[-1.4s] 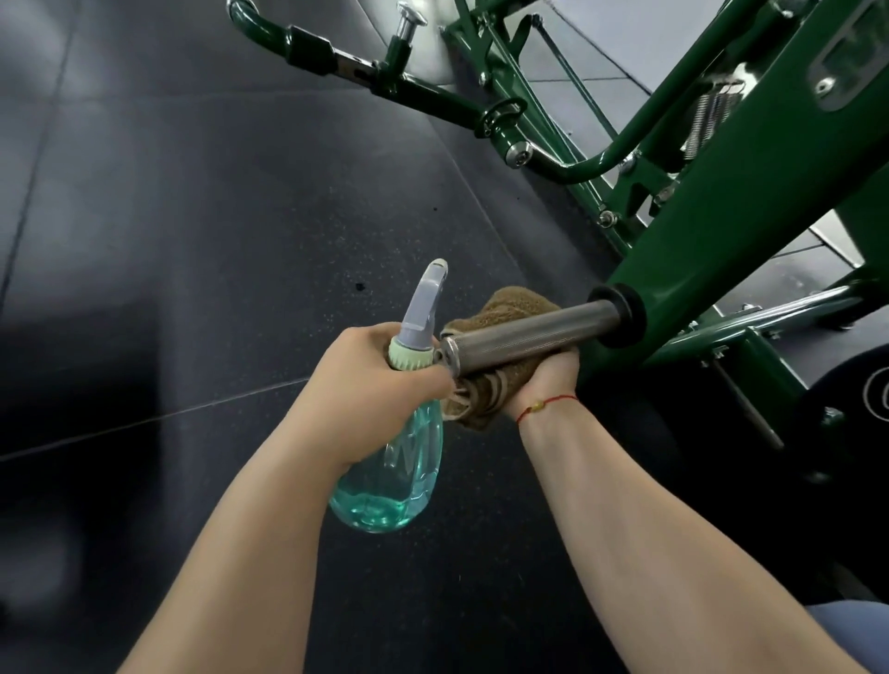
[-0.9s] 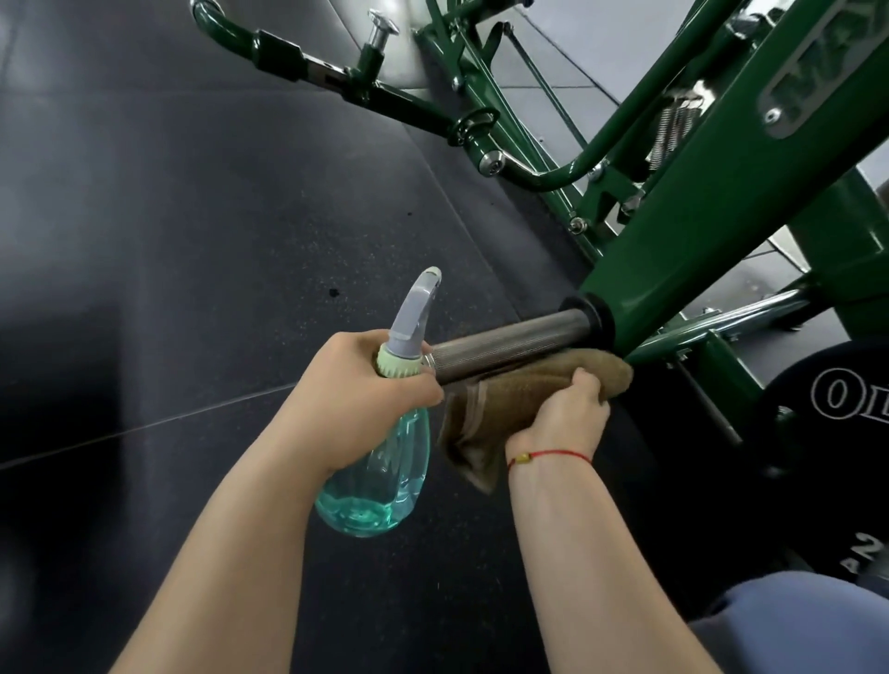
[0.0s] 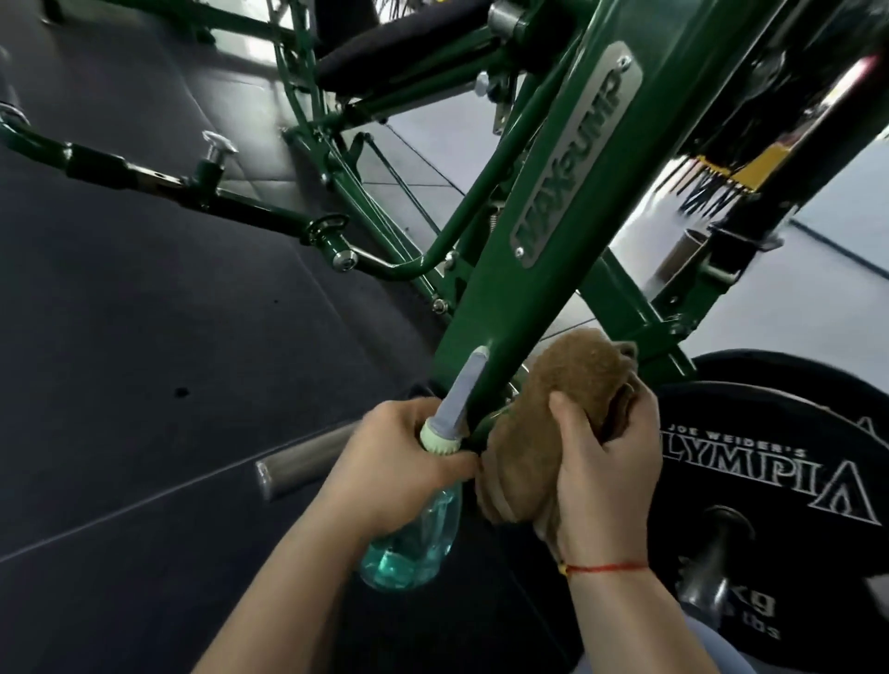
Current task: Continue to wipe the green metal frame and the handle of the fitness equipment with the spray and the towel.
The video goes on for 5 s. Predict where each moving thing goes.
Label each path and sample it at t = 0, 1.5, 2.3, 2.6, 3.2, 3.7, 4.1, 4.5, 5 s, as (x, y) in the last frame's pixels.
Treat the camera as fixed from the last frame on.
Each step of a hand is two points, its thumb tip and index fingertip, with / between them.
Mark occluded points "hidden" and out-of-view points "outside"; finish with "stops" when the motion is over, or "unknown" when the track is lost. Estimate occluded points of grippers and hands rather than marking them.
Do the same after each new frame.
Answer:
teal spray bottle: (429, 489) (348, 492) (331, 492) (290, 520) (262, 528) (250, 543) (383, 536) (574, 413) (641, 311)
brown towel: (550, 421) (522, 334) (482, 366) (470, 376) (382, 481) (388, 482) (506, 429) (740, 264) outside
left hand: (470, 458)/(455, 451) (389, 444)/(386, 434) (371, 443)/(359, 433) (337, 467)/(332, 453) (310, 477)/(304, 463) (301, 486)/(287, 476) (454, 482)/(433, 470) (652, 366)/(695, 349) (701, 258)/(726, 239)
right hand: (555, 386)/(593, 358) (456, 364)/(450, 349) unknown

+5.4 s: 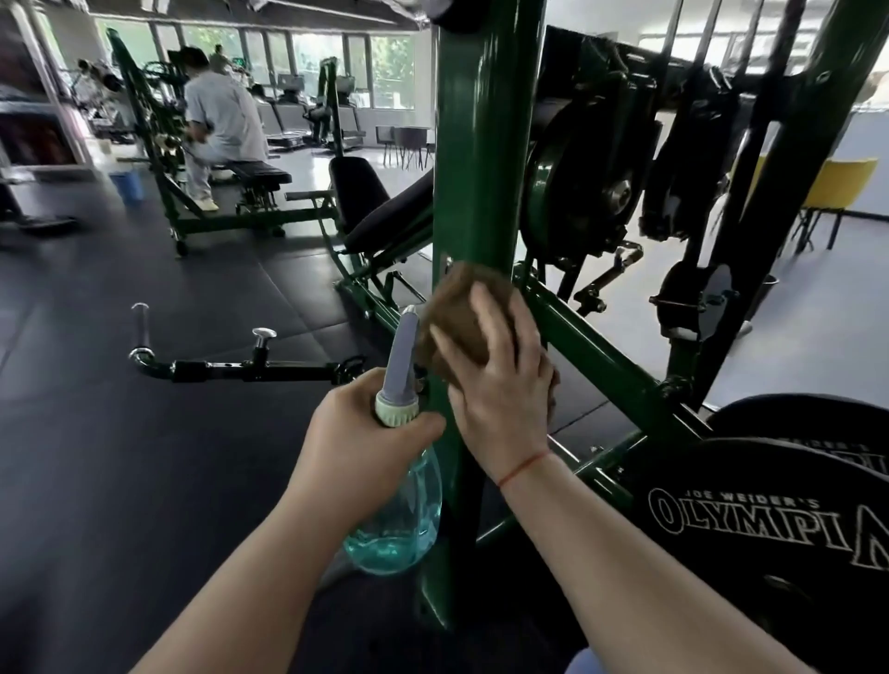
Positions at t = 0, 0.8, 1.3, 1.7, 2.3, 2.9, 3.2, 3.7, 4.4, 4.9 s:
teal spray bottle: (397, 463) (397, 488) (432, 468) (473, 401) (516, 398) (502, 398) (492, 408) (483, 468) (481, 485) (479, 480)
brown towel: (472, 327) (485, 247) (483, 340) (546, 285) (514, 356) (494, 319) (489, 421) (496, 410) (495, 432) (493, 438)
left hand: (434, 419)/(409, 420) (434, 443)/(418, 433) (464, 428)/(460, 419) (507, 363)/(497, 354) (541, 367)/(537, 344) (521, 371)/(522, 345) (519, 382)/(487, 354) (512, 446)/(495, 427) (508, 467)/(493, 448) (506, 463)/(490, 441)
right hand: (456, 376)/(436, 328) (453, 282)/(434, 254) (472, 375)/(468, 335) (543, 243)/(533, 223) (489, 276)/(469, 297) (489, 248)/(443, 266) (469, 356)/(451, 372) (484, 362)/(479, 357) (461, 368)/(450, 375) (446, 378)/(451, 388)

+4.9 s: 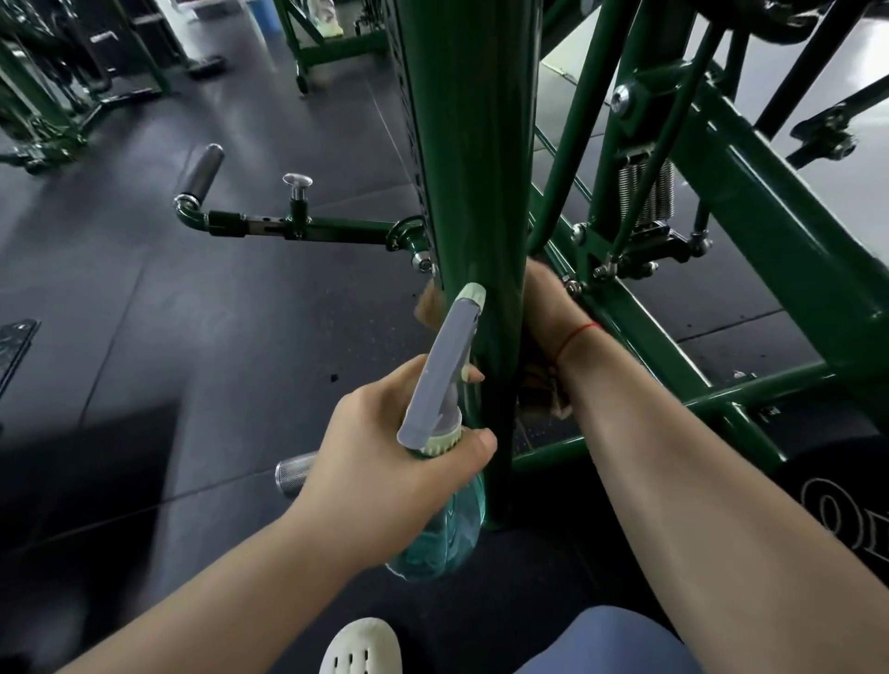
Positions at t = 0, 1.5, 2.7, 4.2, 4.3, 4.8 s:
teal spray bottle: (438, 456) (398, 465) (432, 512) (456, 530) (462, 532) (522, 529)
brown towel: (535, 364) (487, 488) (509, 499) (588, 439) (597, 436) (596, 439)
left hand: (494, 439)/(482, 391) (462, 460)/(468, 411) (477, 504)/(488, 482) (497, 528)/(498, 498) (501, 531)/(505, 491) (547, 539)/(553, 496)
right hand: (481, 262)/(478, 280) (518, 459)/(542, 458) (507, 459)/(505, 443) (577, 446)/(567, 422) (591, 447)/(580, 423) (604, 454)/(575, 417)

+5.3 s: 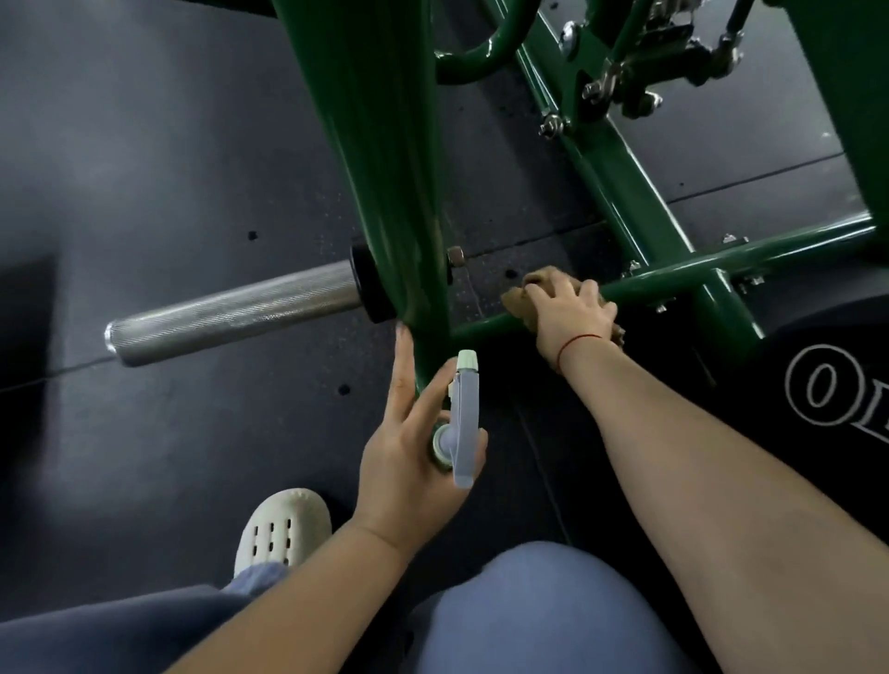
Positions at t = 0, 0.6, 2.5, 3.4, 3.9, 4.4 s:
teal spray bottle: (451, 436) (451, 436) (235, 471) (132, 453) (124, 479) (107, 473)
brown towel: (549, 303) (602, 286) (494, 356) (410, 380) (402, 366) (410, 379)
left hand: (483, 430)/(467, 368) (475, 421)/(454, 382) (280, 449)/(268, 399) (180, 437)/(170, 383) (173, 466)/(164, 422) (155, 458)/(153, 403)
right hand: (551, 340)/(529, 289) (608, 307)/(595, 270) (486, 322)/(513, 318) (410, 385)/(421, 379) (402, 369)/(468, 376) (412, 364)/(478, 365)

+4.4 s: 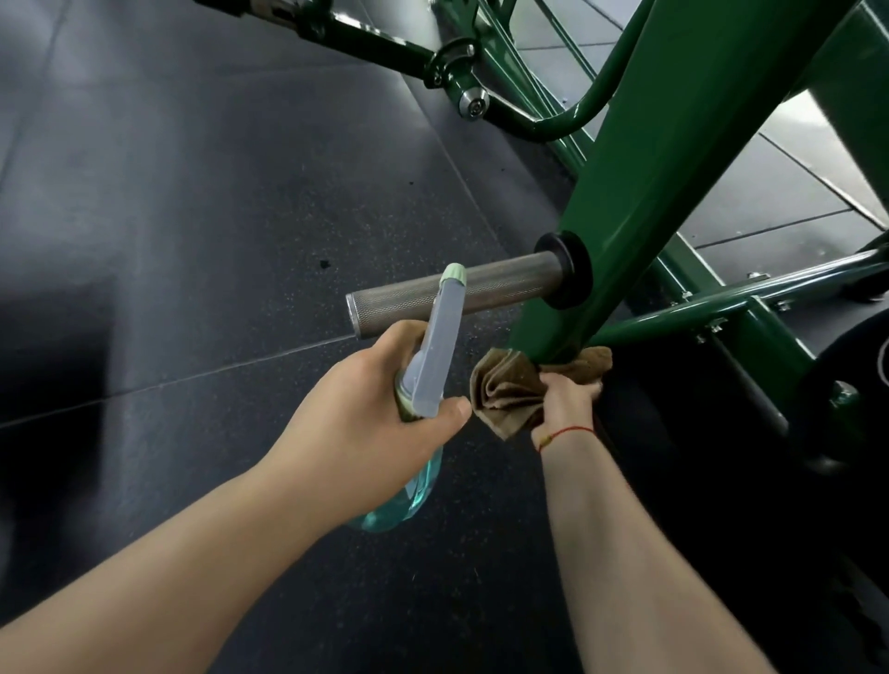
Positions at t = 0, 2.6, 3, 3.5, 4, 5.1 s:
teal spray bottle: (414, 414) (325, 392) (377, 375) (379, 266) hidden hidden
brown towel: (525, 386) (522, 350) (596, 345) (732, 10) hidden hidden
left hand: (472, 394)/(453, 350) (373, 376)/(362, 324) (435, 344)/(420, 288) (464, 202)/(446, 125) unknown
right hand: (537, 368)/(588, 372) (485, 348)/(493, 326) (568, 353)/(571, 364) outside/(663, 35) unknown

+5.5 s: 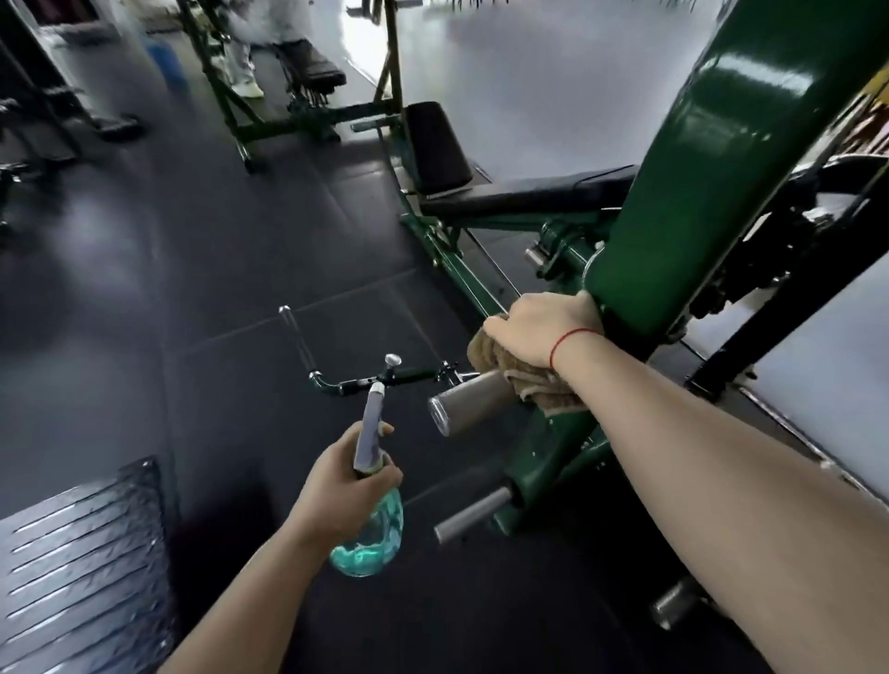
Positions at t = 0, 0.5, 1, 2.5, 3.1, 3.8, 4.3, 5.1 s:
teal spray bottle: (368, 492) (364, 406) (398, 334) (428, 238) (495, 241) (521, 223) (511, 198) (508, 195)
brown towel: (525, 368) (518, 346) (507, 340) (507, 291) (535, 225) (619, 245) (659, 227) (661, 221)
left hand: (391, 472)/(394, 438) (403, 398)/(416, 352) (429, 335)/(447, 297) (458, 248)/(468, 235) (523, 241)/(520, 247) (538, 225)/(543, 223) (527, 198)/(535, 195) (526, 196)/(535, 190)
right hand: (490, 312)/(517, 334) (506, 308)/(526, 327) (501, 310)/(524, 330) (548, 272)/(531, 274) (571, 198)/(581, 219) (589, 253)/(628, 230) (617, 229)/(630, 226) (621, 227)/(631, 225)

